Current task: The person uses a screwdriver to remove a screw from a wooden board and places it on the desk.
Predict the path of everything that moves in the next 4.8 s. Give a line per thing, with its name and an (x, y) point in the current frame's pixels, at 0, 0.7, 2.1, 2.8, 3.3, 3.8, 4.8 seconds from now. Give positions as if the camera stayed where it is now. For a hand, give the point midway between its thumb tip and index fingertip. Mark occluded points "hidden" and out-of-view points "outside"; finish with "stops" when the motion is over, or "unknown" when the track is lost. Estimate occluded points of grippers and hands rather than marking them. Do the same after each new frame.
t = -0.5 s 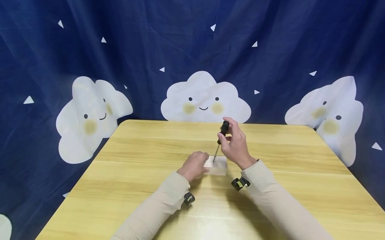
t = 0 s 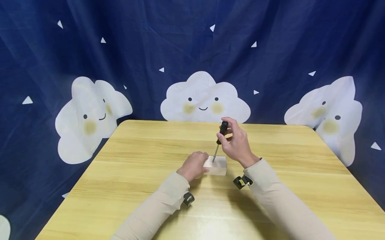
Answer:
black-handled screwdriver: (220, 137) (221, 137) (234, 134) (240, 135) (241, 139) (241, 141) (242, 142)
left hand: (208, 166) (208, 166) (207, 168) (208, 165) (212, 158) (216, 158) (212, 156)
right hand: (219, 127) (220, 126) (234, 123) (241, 127) (243, 132) (242, 134) (243, 135)

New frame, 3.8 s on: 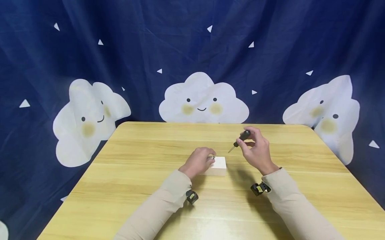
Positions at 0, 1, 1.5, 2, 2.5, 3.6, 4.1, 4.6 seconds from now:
black-handled screwdriver: (239, 141) (241, 142) (242, 142) (243, 143) (244, 145) (243, 155) (241, 157) (242, 158)
left hand: (215, 159) (211, 157) (205, 156) (197, 154) (191, 156) (184, 163) (183, 166) (184, 167)
right hand: (241, 134) (242, 136) (243, 136) (244, 138) (245, 142) (241, 156) (239, 160) (238, 161)

